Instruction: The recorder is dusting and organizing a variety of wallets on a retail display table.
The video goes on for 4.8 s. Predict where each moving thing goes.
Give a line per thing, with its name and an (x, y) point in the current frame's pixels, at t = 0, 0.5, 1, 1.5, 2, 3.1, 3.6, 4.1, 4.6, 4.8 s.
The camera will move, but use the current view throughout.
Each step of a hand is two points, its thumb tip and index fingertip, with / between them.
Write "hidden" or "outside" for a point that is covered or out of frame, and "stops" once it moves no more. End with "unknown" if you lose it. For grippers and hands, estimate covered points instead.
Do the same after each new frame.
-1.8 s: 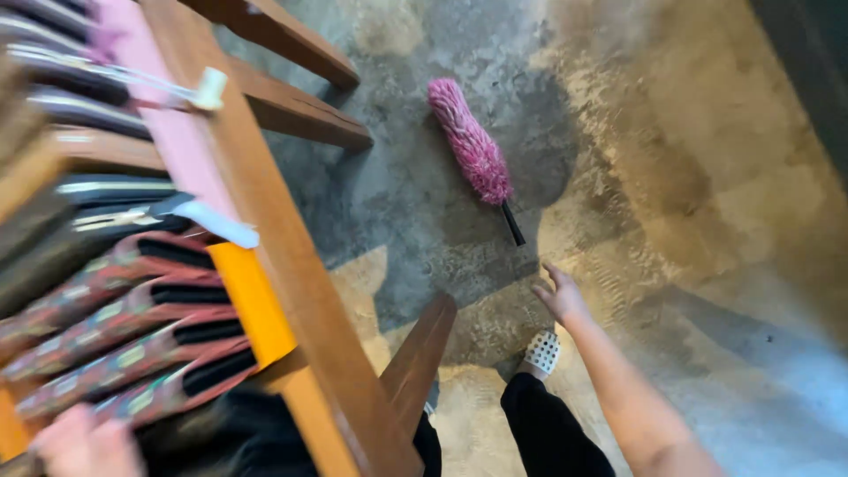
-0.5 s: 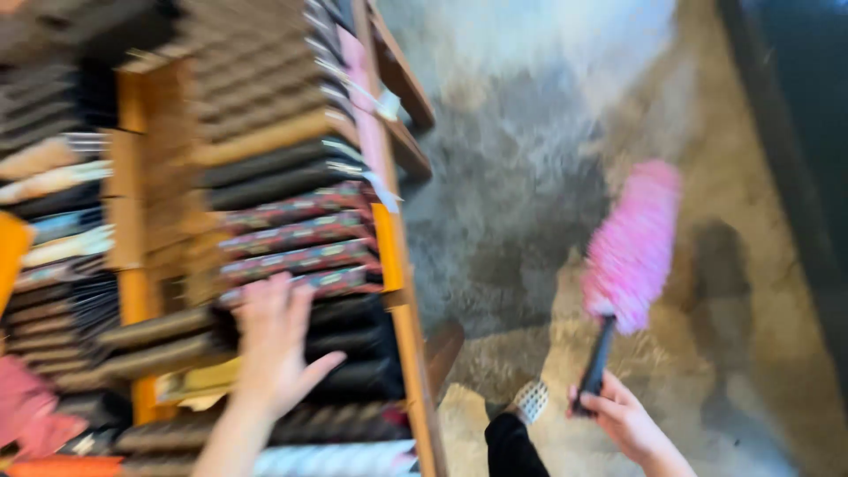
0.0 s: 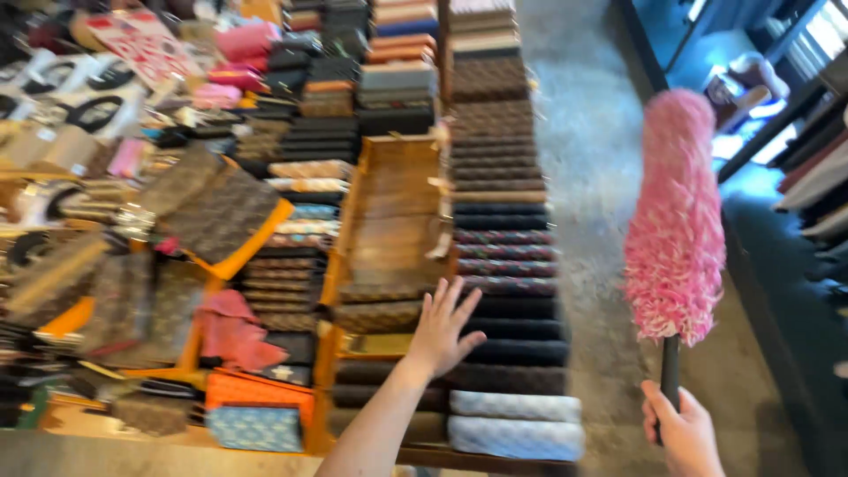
pink fluffy duster with black handle: (676, 245) (594, 207) (585, 219) hidden hidden hidden hidden hidden (589, 212) (600, 210)
brown monogram wallet with magenta snap: (122, 302) (122, 302) (122, 302) (122, 302) (159, 250) (265, 287) (285, 288) stops
brown and tan wallet with rounded flap: hidden (147, 250) (147, 250) (147, 250) (147, 250) (178, 227) (120, 210) (279, 265) (275, 249) (313, 247)
left hand: (484, 334)/(478, 290) (415, 306)/(412, 276) (315, 302)/(301, 276) (232, 287)/(179, 259) (216, 315)/(209, 268) (182, 258)/(173, 243) (121, 231)/(134, 213) (259, 298)/(282, 256) (262, 269)/(317, 257) (294, 264)/(347, 250)
right hand: (652, 388)/(651, 402) (604, 326)/(627, 338) (588, 317)/(624, 285) (355, 296)/(360, 251) (251, 285)/(263, 263) (277, 296)/(308, 281) (300, 293)/(320, 261) (308, 281)/(317, 269) (590, 293)/(624, 277) (624, 292)/(650, 269)

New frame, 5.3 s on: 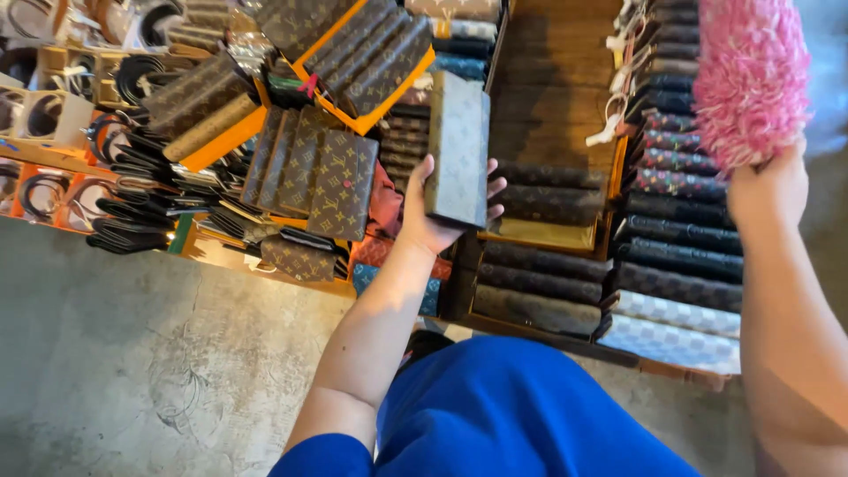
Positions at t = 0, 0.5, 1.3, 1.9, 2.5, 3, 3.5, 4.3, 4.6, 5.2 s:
pink fluffy duster with black handle: (751, 80) (572, 130) (699, 126) (690, 144) (690, 144) (690, 144) (690, 144) (690, 144) (687, 129) (749, 116)
brown and tan wallet with rounded flap: (457, 150) (476, 155) (545, 183) (593, 172) (362, 213) (398, 197) (402, 170) stops
brown wallet with tan envelope flap: (211, 127) (211, 127) (211, 127) (211, 127) (211, 127) (217, 114) (217, 108) (464, 162) (481, 159) (534, 170)
left hand: (423, 156)/(481, 148) (462, 181)/(482, 156) (498, 224)/(526, 161) (481, 202)/(462, 144) (233, 168)/(211, 141) (189, 133)/(188, 138) (188, 123)/(208, 131) (434, 193)/(444, 182) (471, 188)/(476, 170) (514, 208)/(498, 196)
right hand: (744, 162)/(775, 135) (656, 220)/(660, 200) (711, 203)/(755, 173) (639, 196)/(640, 166) (413, 209)/(408, 189) (452, 213)/(457, 209) (465, 207)/(475, 191) (732, 201)/(766, 172) (715, 215)/(722, 183) (764, 174)/(758, 154)

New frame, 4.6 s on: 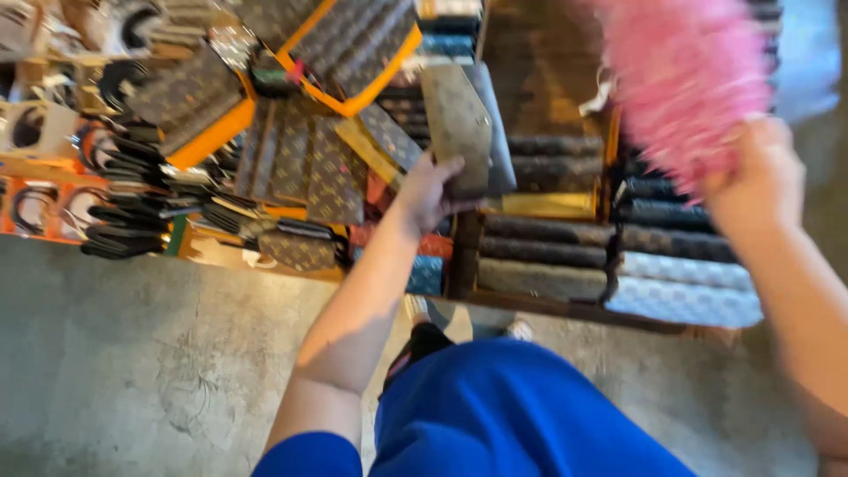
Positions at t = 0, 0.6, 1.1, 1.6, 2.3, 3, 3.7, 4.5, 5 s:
pink fluffy duster with black handle: (682, 80) (750, 60) (707, 154) stops
brown wallet with tan envelope flap: (468, 130) (523, 137) (569, 233) (568, 271) (520, 313) (526, 317) (539, 287) (536, 294) (541, 287)
shallow box of brown and tan wallets: (543, 258) (543, 258) (543, 258) (543, 258) (545, 243) (543, 238) (539, 236) (544, 240) (546, 244)
left hand: (458, 161)/(463, 143) (504, 178)/(488, 168) (528, 247)/(532, 211) (500, 293)/(521, 237) (507, 272)/(523, 250) (518, 304)/(520, 285) (488, 310)/(496, 303) (483, 280)/(481, 251) (484, 282)/(483, 251)
right hand: (716, 169)/(721, 134) (766, 122)/(759, 100) (609, 242)/(599, 176) (595, 309)/(603, 281) (554, 320)/(541, 302) (562, 322)/(546, 301) (563, 300)/(552, 272) (551, 305)/(543, 278) (559, 301)/(551, 275)

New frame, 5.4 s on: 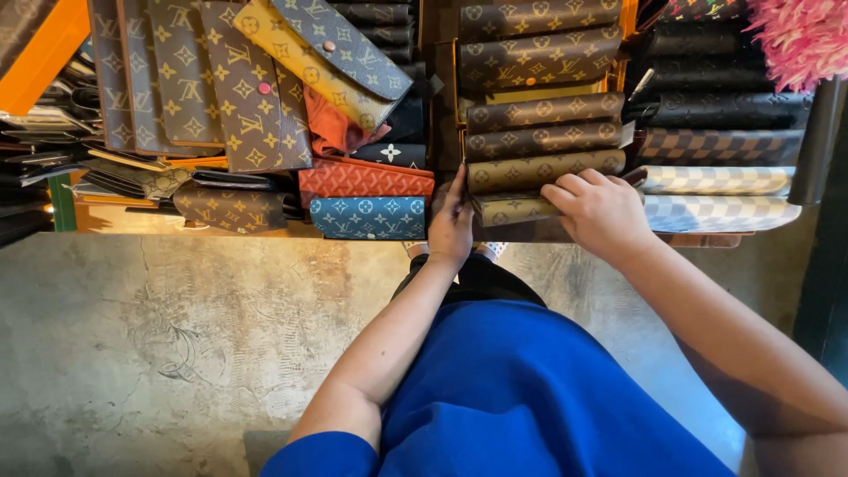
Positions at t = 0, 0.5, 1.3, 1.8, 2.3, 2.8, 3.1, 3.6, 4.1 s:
brown wallet with tan envelope flap: (543, 208) (544, 221) (539, 198) (530, 189) (527, 190) (523, 179) (516, 179) (547, 198) (547, 198)
shallow box of brown and tan wallets: (545, 146) (554, 135) (548, 138) (536, 140) (533, 141) (529, 122) (517, 120) (523, 123) (547, 146)
left hand: (468, 207)/(463, 168) (500, 189)/(547, 115) (507, 230)/(485, 204) (509, 249)/(531, 229) (519, 231)/(528, 204) (515, 238)/(525, 194) (508, 245)/(519, 213) (530, 165)/(497, 88) (540, 190)/(517, 107)
right hand: (560, 213)/(547, 191) (557, 218)/(540, 196) (550, 210)/(552, 167) (533, 204)/(534, 157) (524, 203)/(528, 172) (521, 175)/(520, 166) (534, 178)/(516, 166) (517, 144)/(548, 70) (583, 144)/(621, 72)

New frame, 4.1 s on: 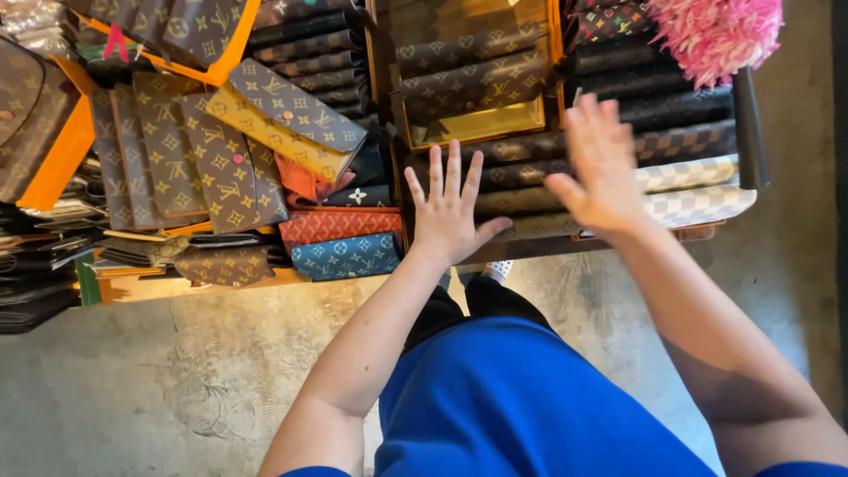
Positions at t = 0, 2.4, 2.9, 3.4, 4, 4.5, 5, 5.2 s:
pink fluffy duster with black handle: (716, 32) hidden hidden outside (58, 83) outside outside outside
brown monogram wallet with pale pink snap: (33, 143) (41, 106) outside outside outside (73, 7) (238, 93) (225, 139)
brown monogram long wallet: (19, 93) (3, 97) outside outside outside outside (263, 67) (244, 90)
orange box with yellow lining: (57, 152) (102, 121) (97, 122) (89, 107) (36, 80) stops
left hand: (513, 225)/(482, 153) (40, 144)/(30, 127) (5, 128)/outside outside outside (101, 85)/(97, 57) (227, 117)/(230, 98) (208, 150)/(211, 150)

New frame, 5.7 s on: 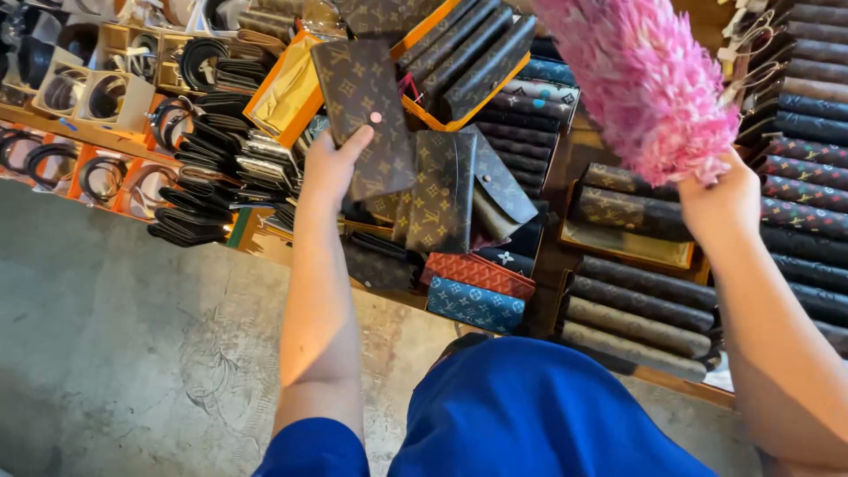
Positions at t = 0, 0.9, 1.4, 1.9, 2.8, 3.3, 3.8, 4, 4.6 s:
pink fluffy duster with black handle: (643, 80) (653, 100) outside outside outside outside outside outside hidden
brown monogram wallet with pale pink snap: (363, 119) (366, 139) stops
brown monogram long wallet: (441, 189) (453, 173) (615, 185) (657, 214) (641, 239) (650, 249) (624, 249) stops
orange box of dark monogram wallets: (633, 216) (633, 216) (633, 216) (633, 216) (639, 199) (647, 207) (650, 213) (641, 212) (627, 217)
left hand: (370, 137)/(361, 138) (441, 193)/(439, 170) (590, 223)/(582, 178) (636, 223)/(648, 191) (615, 245)/(635, 222) (592, 242)/(627, 206) (592, 244)/(617, 180) (595, 242)/(613, 174) (557, 204)/(555, 162)
right hand: (680, 173)/(692, 159) (697, 200)/(697, 188) outside outside (661, 221)/(671, 193) (674, 214)/(673, 193) (660, 205)/(657, 184) (639, 257)/(653, 179) (636, 254)/(642, 189)

